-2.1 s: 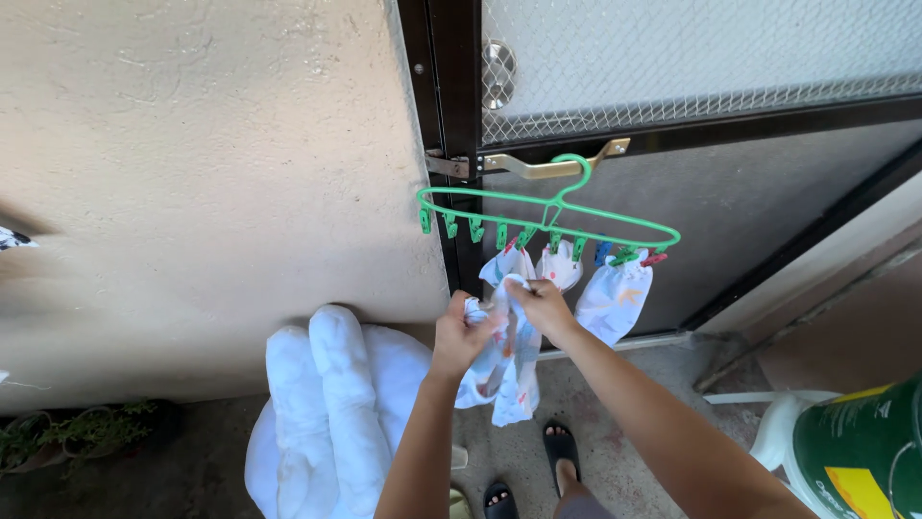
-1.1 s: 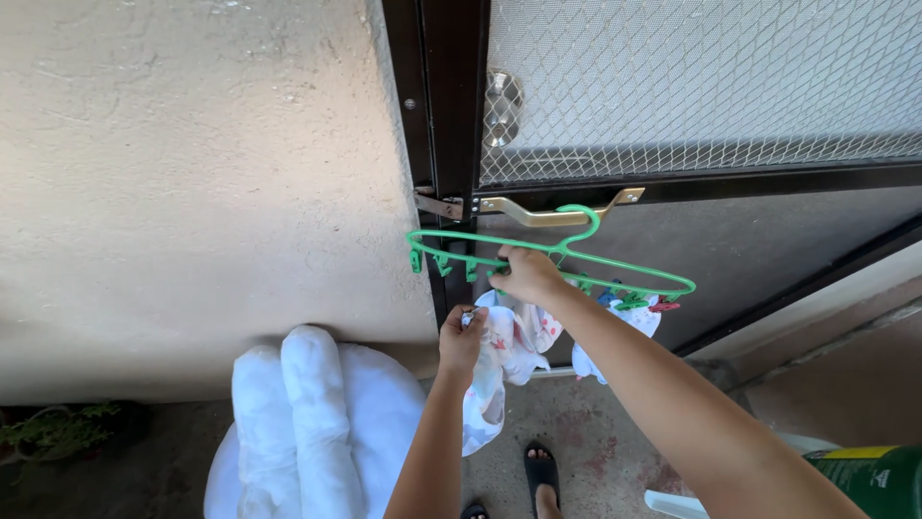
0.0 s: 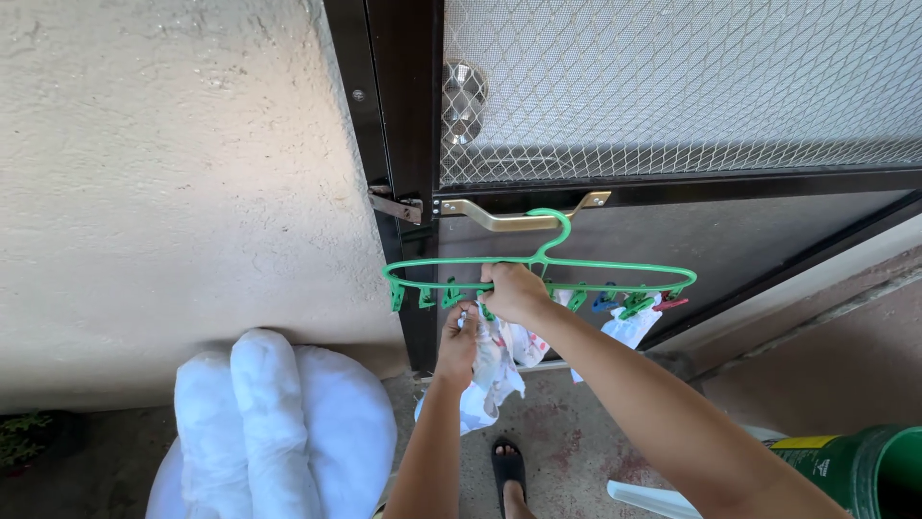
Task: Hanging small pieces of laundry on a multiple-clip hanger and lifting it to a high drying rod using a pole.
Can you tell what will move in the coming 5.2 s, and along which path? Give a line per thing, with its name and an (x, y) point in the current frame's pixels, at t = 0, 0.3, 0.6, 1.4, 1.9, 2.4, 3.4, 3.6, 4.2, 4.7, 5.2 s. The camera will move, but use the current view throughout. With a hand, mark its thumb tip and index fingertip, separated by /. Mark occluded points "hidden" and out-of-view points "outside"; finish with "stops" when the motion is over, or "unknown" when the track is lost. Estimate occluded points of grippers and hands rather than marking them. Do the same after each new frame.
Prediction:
green multi-clip hanger: (542, 272) (540, 272) (541, 274) (555, 275) stops
white cloth with pastel star print: (488, 371) (484, 367) (483, 375) (473, 359) (479, 357) (466, 358) stops
left hand: (473, 310)/(480, 307) (474, 311)/(477, 310) (473, 324)/(480, 323) (450, 312)/(451, 317) (454, 308)/(446, 302) (492, 350)/(455, 326) (734, 506)/(681, 429) outside outside outside outside
right hand: (482, 298)/(487, 282) (475, 303)/(479, 273) (457, 306)/(458, 261) (452, 297)/(470, 287) (469, 300)/(474, 273) (511, 357)/(507, 320) (704, 489)/(748, 468) outside outside outside outside

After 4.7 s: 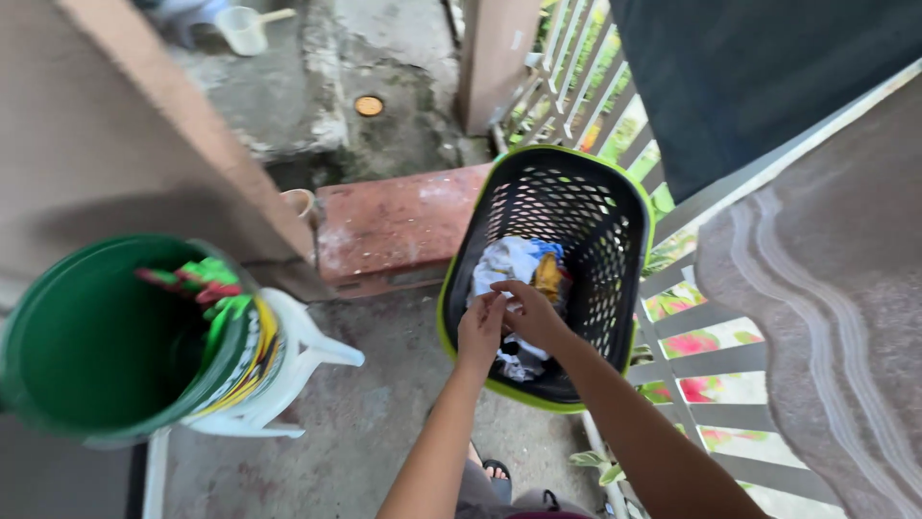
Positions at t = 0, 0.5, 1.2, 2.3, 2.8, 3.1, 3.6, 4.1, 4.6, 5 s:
white bolster cover with pink trim: (519, 353) (519, 353) (518, 325) (372, 367) outside outside outside outside outside outside
left hand: (500, 301)/(499, 294) (498, 273)/(504, 287) (497, 265)/(498, 272) (326, 367)/(304, 342) outside outside outside outside outside outside
right hand: (496, 312)/(493, 288) (509, 302)/(518, 291) (521, 334)/(525, 323) (329, 362)/(311, 334) outside outside outside outside outside outside

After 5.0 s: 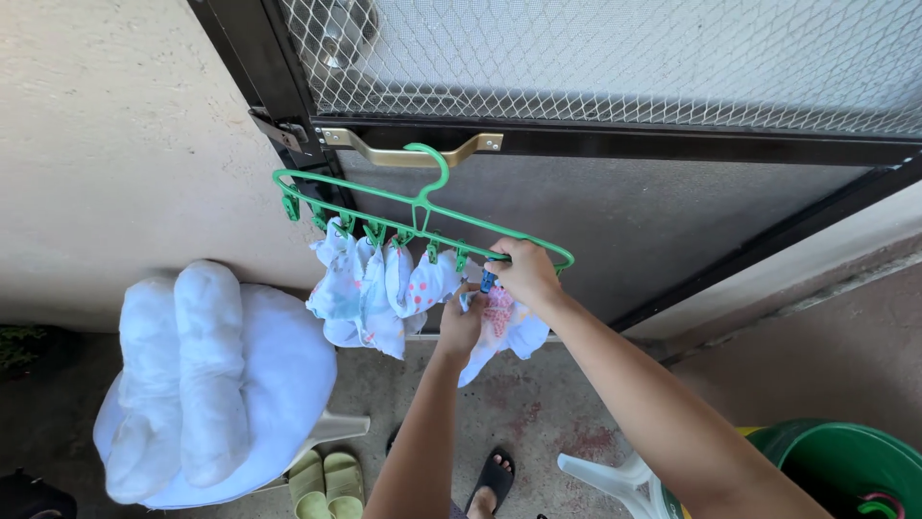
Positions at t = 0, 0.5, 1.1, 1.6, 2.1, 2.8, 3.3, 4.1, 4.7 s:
green multi-clip hanger: (421, 219) (417, 219) (411, 213) (410, 217) (412, 243) (336, 212) (356, 218) (353, 224) (308, 218)
white cloth with pastel star print: (356, 293) (356, 293) (356, 293) (356, 293) (356, 293) (375, 305) (381, 321) (375, 327) (373, 336)
white bolster cover with pink trim: (491, 324) (478, 322) (458, 302) (449, 325) (432, 333) (287, 287) stops
left hand: (483, 294)/(488, 292) (475, 285)/(480, 277) (458, 290)/(460, 292) (428, 278)/(434, 277) (430, 283)/(431, 289) (304, 257)/(298, 251) (351, 269)/(340, 253) (309, 280)/(311, 282) (307, 274)/(315, 273)
right hand: (487, 265)/(492, 254) (463, 270)/(467, 228) (442, 253)/(454, 242) (445, 261)/(462, 256) (453, 292)/(464, 279) (316, 234)/(326, 209) (339, 248)/(345, 223) (303, 256)/(315, 228) (285, 262)/(305, 247)

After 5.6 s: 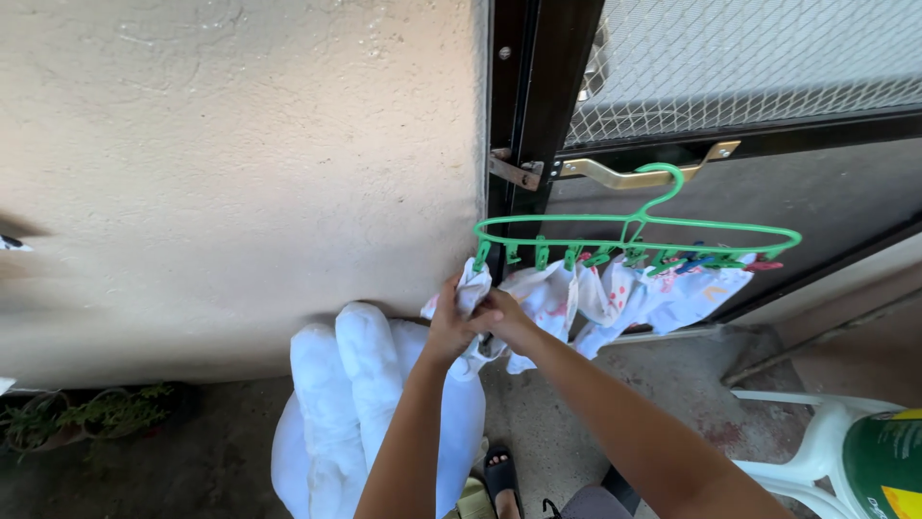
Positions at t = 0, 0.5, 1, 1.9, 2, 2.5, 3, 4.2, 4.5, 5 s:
white cloth with pastel star print: (494, 306) (469, 326) (463, 330) (468, 329) (466, 332) (487, 321) (482, 323) (498, 339) (503, 343) (517, 347)
left hand: (497, 315)/(466, 277) (446, 312)/(463, 309) (423, 301)/(437, 308) (449, 301)/(439, 308) (440, 295)/(431, 305) (469, 331)/(463, 299) (466, 290)/(462, 284) (495, 294)/(497, 309) (498, 294)/(501, 297) (514, 303)/(519, 298)
right hand: (475, 310)/(466, 302) (493, 312)/(479, 309) (480, 364)/(479, 346) (468, 346)/(468, 317) (468, 338)/(473, 320) (476, 300)/(463, 276) (487, 320)/(489, 316) (524, 268)/(532, 240) (526, 277)/(532, 246) (525, 289)/(533, 266)

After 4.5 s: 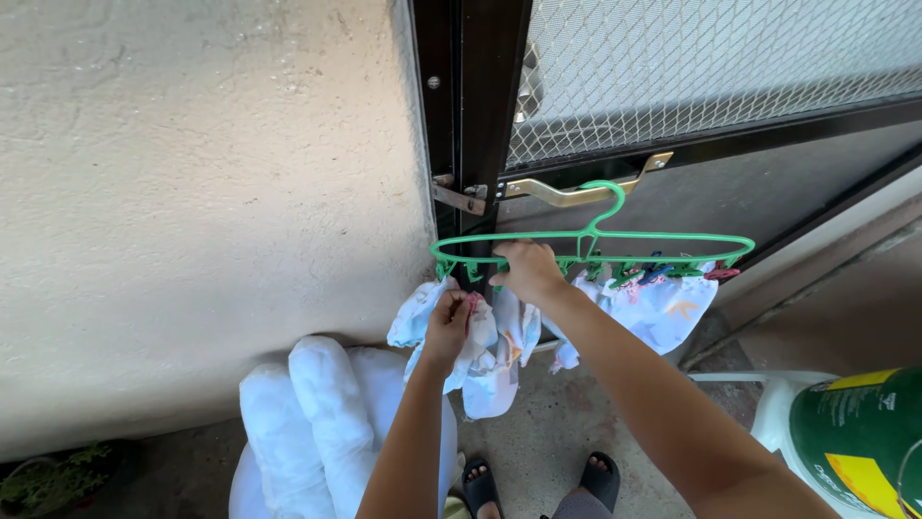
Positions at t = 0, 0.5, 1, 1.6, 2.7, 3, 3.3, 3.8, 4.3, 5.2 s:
green multi-clip hanger: (589, 248) (592, 254) (609, 249) (580, 233) outside outside outside (920, 182) outside hidden
white cloth with pastel star print: (478, 346) (492, 348) (492, 343) (470, 314) (601, 326) stops
wooden pole with pink forked tip: (807, 293) (807, 293) (807, 293) (807, 293) (807, 293) (807, 293) (807, 293) (896, 216) (863, 226) (825, 378)
left hand: (468, 300)/(471, 302) (484, 307)/(489, 302) (485, 284)/(487, 280) (479, 292)/(462, 282) (832, 221)/(798, 222) (821, 222)/(792, 220) (795, 215)/(769, 218) (772, 219)/(749, 223) (760, 205)/(736, 211) outside/(889, 239)
right hand: (494, 280)/(497, 249) (494, 292)/(500, 269) (507, 283)/(514, 255) (554, 229)/(584, 216) (921, 188)/outside (919, 180)/outside (895, 180)/outside (904, 150)/outside (870, 196)/(893, 182) (777, 310)/(875, 249)

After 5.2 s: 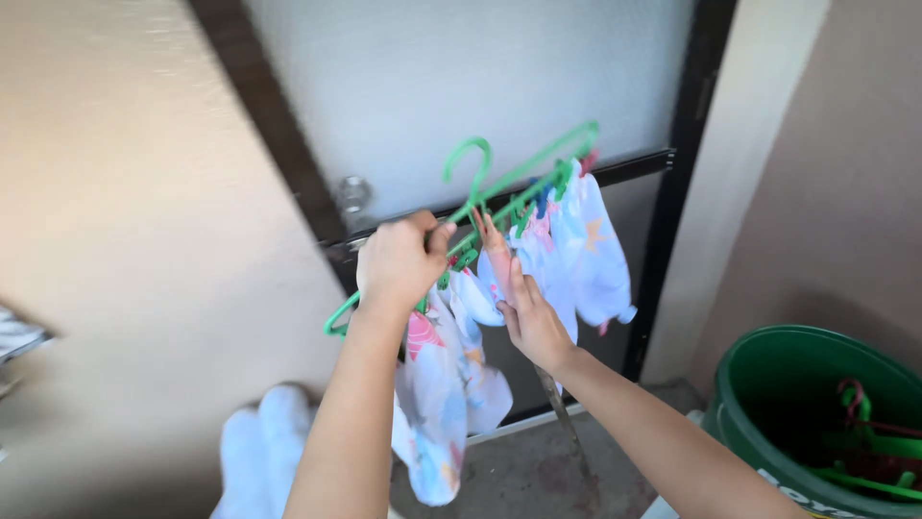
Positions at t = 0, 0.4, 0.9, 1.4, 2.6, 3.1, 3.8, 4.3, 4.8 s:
green multi-clip hanger: (473, 219) (358, 273) outside hidden hidden hidden hidden hidden hidden
wooden pole with pink forked tip: (533, 346) (446, 455) outside outside hidden hidden hidden hidden hidden
left hand: (447, 224)/(431, 238) (355, 337)/(314, 285) (271, 517)/(176, 502) unknown
right hand: (501, 307)/(519, 258) (399, 359)/(415, 301) (3, 474)/outside outside unknown

